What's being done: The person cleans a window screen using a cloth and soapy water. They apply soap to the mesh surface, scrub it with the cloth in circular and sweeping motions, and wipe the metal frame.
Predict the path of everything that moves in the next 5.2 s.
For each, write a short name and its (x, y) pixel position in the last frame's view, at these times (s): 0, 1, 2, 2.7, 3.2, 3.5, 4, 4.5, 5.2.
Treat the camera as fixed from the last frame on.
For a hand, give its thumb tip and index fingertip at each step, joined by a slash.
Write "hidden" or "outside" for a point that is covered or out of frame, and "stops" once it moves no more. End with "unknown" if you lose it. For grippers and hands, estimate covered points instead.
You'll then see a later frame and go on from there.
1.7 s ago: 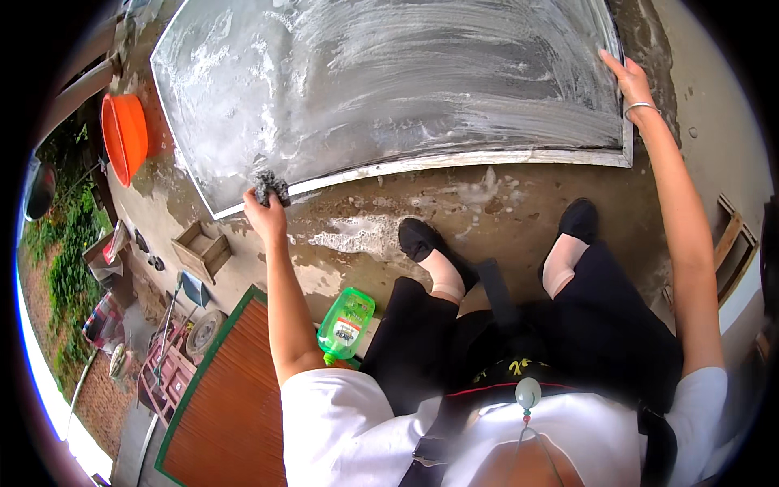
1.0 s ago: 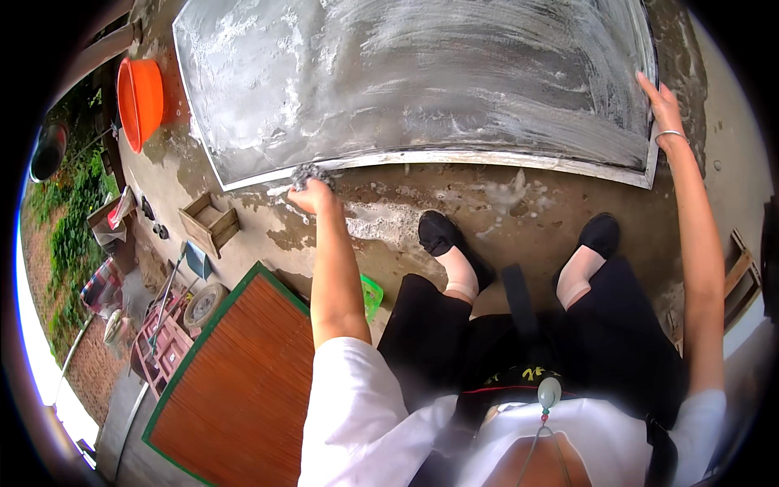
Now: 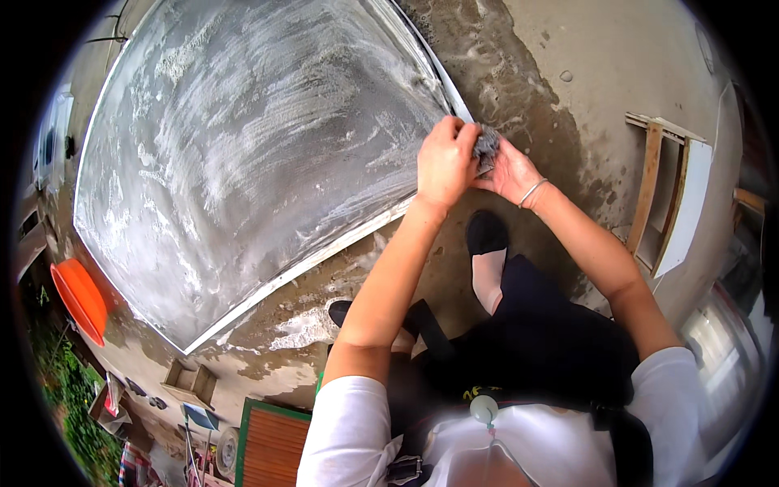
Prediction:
steel wool scrubber: (484, 147) (377, 133) (239, 185) (210, 175) (365, 84) (216, 120) (290, 28) (381, 30) (375, 7)
metal-framed window screen: (250, 140) (243, 140) (216, 154) (174, 159) (194, 143) (208, 136) (214, 128) (223, 118) (228, 114)
left hand: (470, 147)/(476, 124) (378, 138)/(357, 122) (248, 190)/(234, 177) (222, 172)/(204, 163) (354, 99)/(348, 77) (228, 122)/(213, 114) (298, 33)/(283, 19) (379, 44)/(377, 22) (365, 14)/outside
right hand: (496, 127)/(470, 135) (426, 89)/(436, 93) (444, 95)/(454, 105) (445, 92)/(453, 97) (437, 92)/(451, 102) (433, 95)/(448, 105) (434, 96)/(449, 109) (433, 99)/(444, 105) (450, 84)/(454, 111)

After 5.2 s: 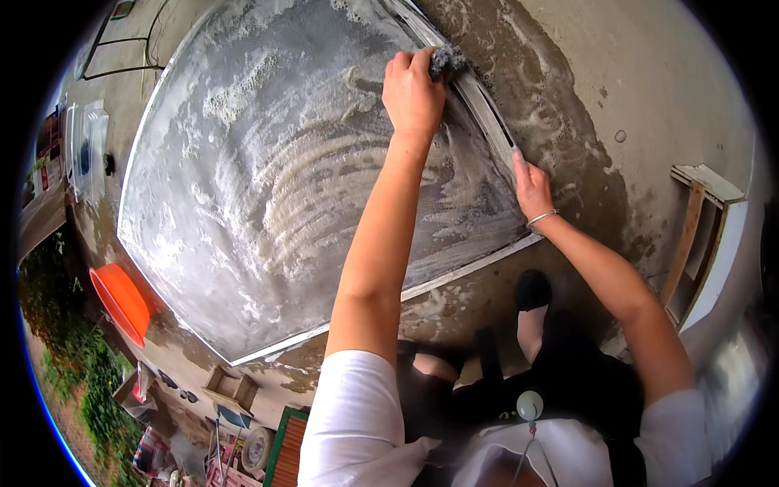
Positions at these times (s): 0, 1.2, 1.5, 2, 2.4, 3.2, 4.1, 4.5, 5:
steel wool scrubber: (446, 63) (415, 238) (415, 202) (278, 232) (443, 180) (271, 218) (368, 90) (234, 175) (493, 164)
metal-framed window screen: (298, 170) (301, 187) (293, 188) (306, 201) (313, 214) stops
left hand: (435, 70)/(434, 47) (406, 246)/(409, 226) (417, 211)/(406, 190) (285, 226)/(265, 225) (432, 192)/(416, 172) (281, 210)/(262, 209) (375, 100)/(347, 89) (243, 172)/(223, 172) (481, 176)/(466, 154)
right hand: (516, 150)/(517, 173) (499, 167)/(510, 163) (500, 168)/(506, 162) (510, 187)/(511, 177) (531, 199)/(530, 186) (539, 211)/(541, 194) (553, 221)/(554, 204) (561, 228)/(563, 209) (562, 202)/(563, 185)

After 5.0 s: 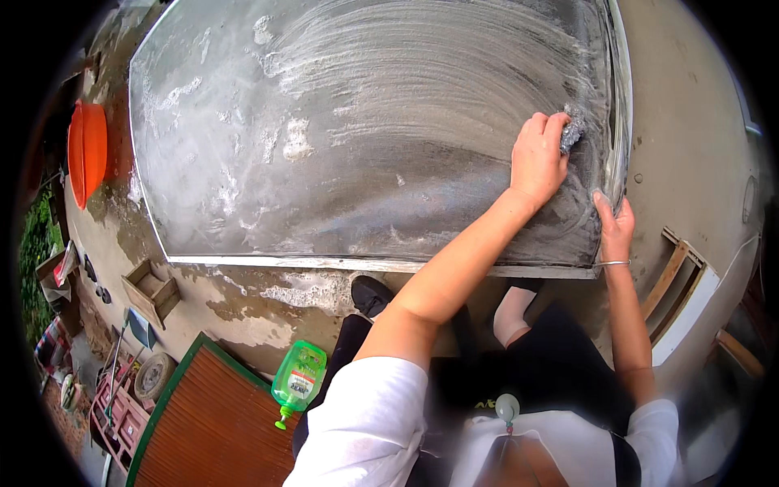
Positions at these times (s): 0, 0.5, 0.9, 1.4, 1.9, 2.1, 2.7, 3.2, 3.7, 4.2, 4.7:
steel wool scrubber: (570, 129) (318, 139) (466, 152) (450, 190) (304, 225) (497, 220) (406, 217) (304, 227) (548, 242) (302, 237) (502, 209)
metal-framed window screen: (359, 103) (350, 105) (342, 110) (338, 117) (337, 124) (332, 122) (344, 127) (343, 128) (340, 130) (349, 123) (357, 120)
left hand: (552, 136)/(555, 110) (330, 141)/(310, 129) (445, 164)/(453, 137) (436, 205)/(438, 184) (301, 230)/(309, 215) (480, 219)/(495, 208) (394, 221)/(408, 210) (301, 223)/(313, 212) (524, 241)/(544, 230) (304, 241)/(305, 224) (485, 207)/(502, 195)
right hand: (597, 191)/(599, 181) (599, 165)/(599, 155) (597, 168)/(599, 159) (594, 157)/(595, 149) (591, 156)/(591, 148) (591, 156)/(591, 148) (588, 155)/(586, 146) (588, 154)/(586, 147) (581, 149)/(579, 144) stops

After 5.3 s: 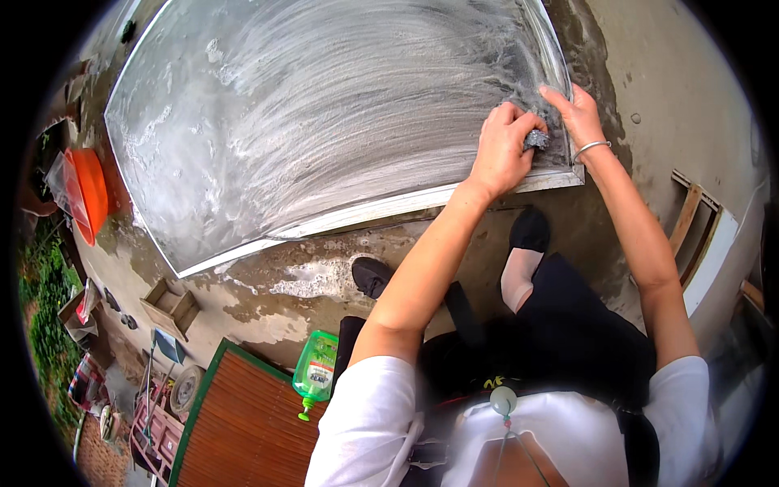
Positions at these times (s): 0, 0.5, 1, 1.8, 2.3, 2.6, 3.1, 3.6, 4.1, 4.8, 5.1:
steel wool scrubber: (536, 139) (259, 186) (367, 100) (363, 72) (250, 158) stops
metal-framed window screen: (316, 97) (318, 90) (319, 88) (319, 92) (320, 79) (330, 80) stops
left hand: (512, 142)/(526, 126) (255, 184)/(246, 176) (365, 114)/(360, 94) (360, 83)/(354, 65) (257, 156)/(239, 150) stops
right hand: (544, 84)/(543, 83) (536, 85)/(533, 82) (554, 92)/(553, 90) (555, 99)/(555, 96) (549, 103)/(548, 96) (549, 79)/(556, 76) (554, 61)/(553, 70) (546, 48)/(539, 54) (535, 50)/(541, 37) (540, 45)/(545, 47) (534, 48)/(538, 45)

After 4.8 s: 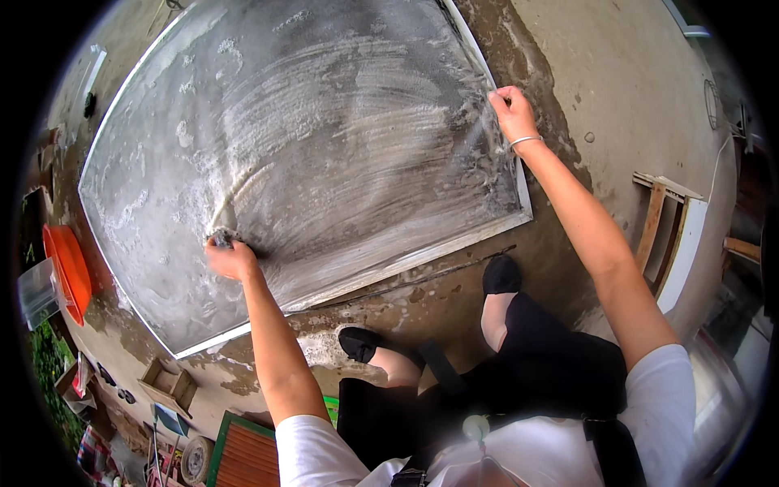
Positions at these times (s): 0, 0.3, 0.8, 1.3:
right hand: (489, 92)/(493, 92) (483, 100)/(487, 95) (480, 97)/(484, 94) (470, 68)/(478, 77)

